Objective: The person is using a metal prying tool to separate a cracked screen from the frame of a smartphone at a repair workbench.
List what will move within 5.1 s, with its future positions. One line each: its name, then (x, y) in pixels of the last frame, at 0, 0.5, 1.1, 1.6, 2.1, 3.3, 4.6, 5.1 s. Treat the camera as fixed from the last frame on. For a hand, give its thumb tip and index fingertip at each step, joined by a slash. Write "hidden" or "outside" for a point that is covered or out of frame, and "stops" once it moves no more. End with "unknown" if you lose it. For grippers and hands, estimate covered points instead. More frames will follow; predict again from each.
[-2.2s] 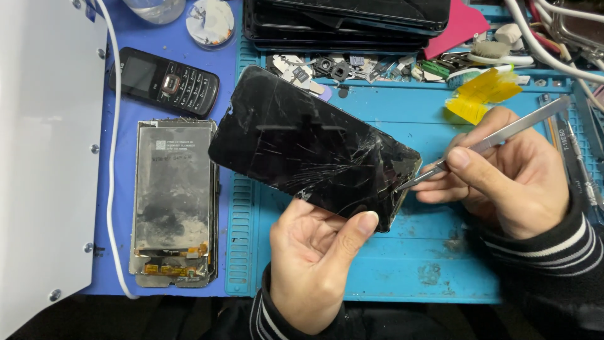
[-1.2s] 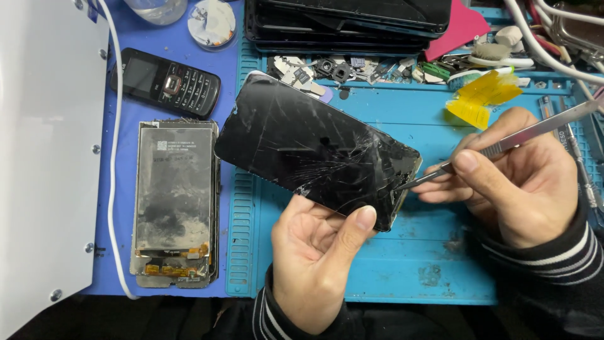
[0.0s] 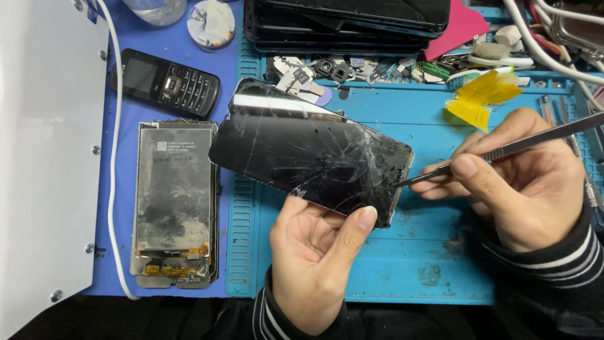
black smartphone with cracked screen: (311, 153) (313, 153) (314, 154) (315, 150) (312, 188) (327, 153) (333, 149) (275, 156)
metal scalpel prying tool: (500, 152) (511, 139) (504, 143) (508, 139) (504, 153) (527, 133) (523, 132) (510, 140)
left hand: (371, 221)/(359, 181) (372, 223)/(356, 179) (373, 224)/(359, 181) (377, 221)/(362, 177) (366, 237)/(340, 180) (370, 221)/(374, 202) (362, 211)/(368, 177) (314, 209)/(303, 190)
right hand: (463, 164)/(481, 152) (488, 142)/(499, 132) (475, 149)/(492, 142) (477, 144)/(490, 138) (464, 166)/(479, 158) (476, 155)/(505, 136) (495, 147)/(511, 127) (457, 156)/(483, 129)

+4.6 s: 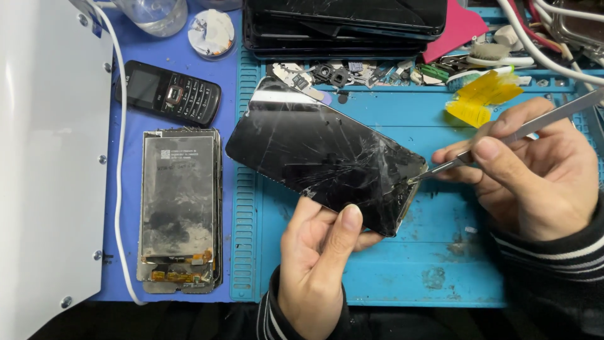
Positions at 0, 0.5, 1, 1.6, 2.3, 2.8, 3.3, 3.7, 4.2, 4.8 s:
black smartphone with cracked screen: (326, 157) (270, 165) (277, 167) (278, 167) (303, 165) (319, 165) stops
metal scalpel prying tool: (512, 136) (500, 144) (511, 202) (515, 206) (509, 144) (505, 147) (510, 146) (513, 146) (512, 150) (512, 153)
left hand: (354, 216)/(361, 183) (309, 215)/(298, 197) (316, 216)/(309, 173) (314, 215)/(315, 209) (334, 218)/(337, 189) (348, 220)/(351, 184) (353, 221)/(357, 186) (355, 221)/(358, 190) stops
right hand: (486, 152)/(501, 132) (449, 160)/(474, 134) (432, 188)/(432, 175) (453, 190)/(414, 180) (498, 139)/(486, 120) (515, 136)/(498, 138) (497, 147)/(511, 126) (490, 146)/(500, 134) (487, 153)/(509, 134) (489, 149)/(508, 139)

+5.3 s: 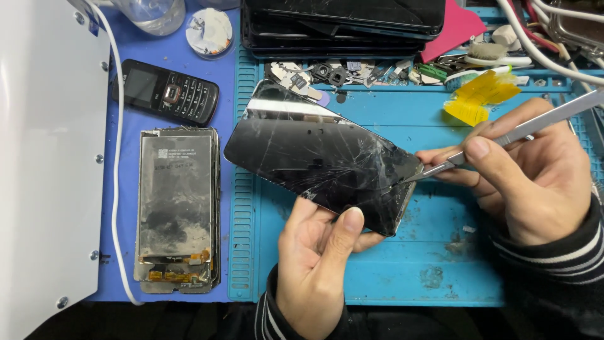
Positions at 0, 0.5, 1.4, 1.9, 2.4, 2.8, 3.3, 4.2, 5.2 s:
black smartphone with cracked screen: (322, 158) (325, 158) (266, 164) (274, 165) (276, 165) (279, 163) (290, 162) (313, 167) (323, 175)
metal scalpel prying tool: (506, 139) (487, 143) (491, 145) (509, 183) (497, 209) (517, 155) (504, 134) (496, 154) (491, 152)
left hand: (356, 217)/(356, 183) (357, 215)/(359, 184) (310, 214)/(295, 206) (318, 213)/(291, 164) (319, 212)/(297, 168) (321, 210)/(306, 169) (331, 214)/(317, 182) (361, 227)/(342, 179) (363, 230)/(349, 183)
right hand: (478, 152)/(490, 138) (471, 152)/(477, 141) (448, 157)/(468, 142) (438, 186)/(458, 166) (420, 195)/(405, 188) (490, 149)/(449, 161) (475, 144)/(475, 123) (462, 162)/(472, 155) (459, 167)/(464, 161)

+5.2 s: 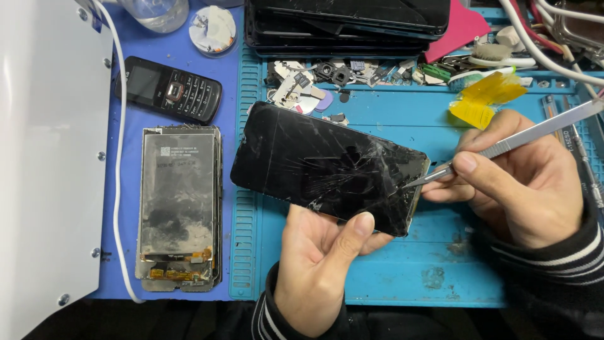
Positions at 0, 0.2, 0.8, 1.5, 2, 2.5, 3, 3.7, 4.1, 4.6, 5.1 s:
black smartphone with cracked screen: (328, 169) (329, 168) (334, 166) (319, 162) (272, 166) (277, 169) (293, 165) (316, 163) stops
metal scalpel prying tool: (500, 147) (500, 148) (493, 149) (504, 151) (507, 149) (504, 177) (510, 139) (500, 153) (502, 150) (497, 152) (497, 153)
left hand: (368, 226)/(354, 177) (369, 226)/(360, 178) (367, 222)/(360, 172) (365, 217)/(350, 170) (327, 209)/(294, 160) (330, 214)/(300, 157) (347, 213)/(317, 158) (362, 218)/(346, 181) (361, 216)/(340, 168) (361, 214)/(344, 174) (362, 215)/(344, 177)
right hand: (467, 162)/(472, 155) (466, 164)/(471, 157) (460, 169)/(465, 159) (460, 169)/(471, 162) (458, 159)/(481, 145) (434, 185)/(448, 168) (480, 150)/(487, 138) (469, 161)/(488, 153) (479, 152)/(494, 145) (463, 161)/(482, 154) (460, 163)/(478, 153)

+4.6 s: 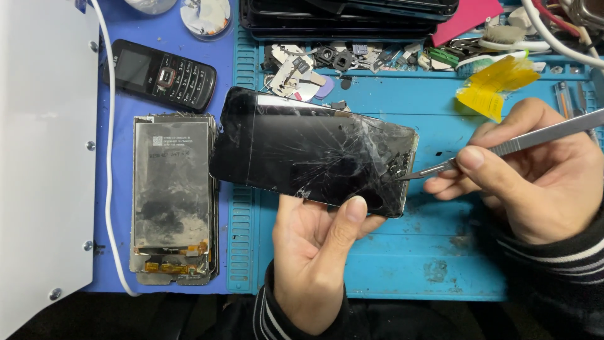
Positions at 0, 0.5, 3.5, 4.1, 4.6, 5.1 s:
black smartphone with cracked screen: (313, 153) (314, 153) (318, 206) (314, 208) (311, 196) (309, 191)
metal scalpel prying tool: (506, 147) (505, 148) (502, 139) (497, 147) (523, 137) (506, 141)
left hand: (360, 211)/(344, 168) (362, 212)/(344, 172) (365, 221)/(370, 178) (359, 205)/(346, 157) (363, 216)/(385, 212) (348, 214)/(358, 226)
right hand: (469, 156)/(490, 149) (466, 159)/(485, 148) (468, 153)/(464, 143) (479, 152)/(456, 147) (495, 141)/(500, 133) (503, 142)/(503, 127)

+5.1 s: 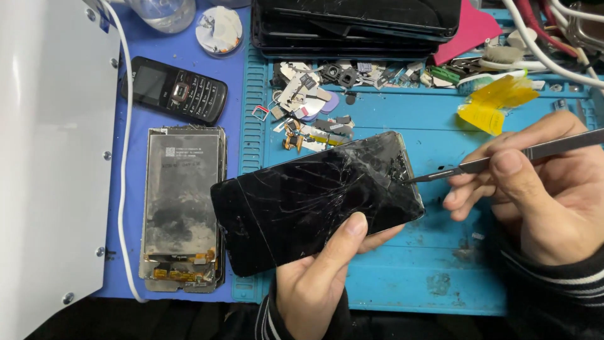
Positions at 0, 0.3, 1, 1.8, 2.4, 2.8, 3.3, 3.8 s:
left hand: (355, 226)/(365, 237) (353, 225)/(364, 252) (362, 225)/(372, 194) (372, 229)/(375, 200) (373, 229)/(374, 195) (369, 228)/(363, 186) (366, 224)/(364, 188) (365, 222)/(361, 179)
right hand: (508, 159)/(508, 144) (504, 159)/(509, 143) (498, 159)/(500, 152) (491, 165)/(498, 152) (489, 165)/(488, 159) (488, 166)/(487, 162) stops

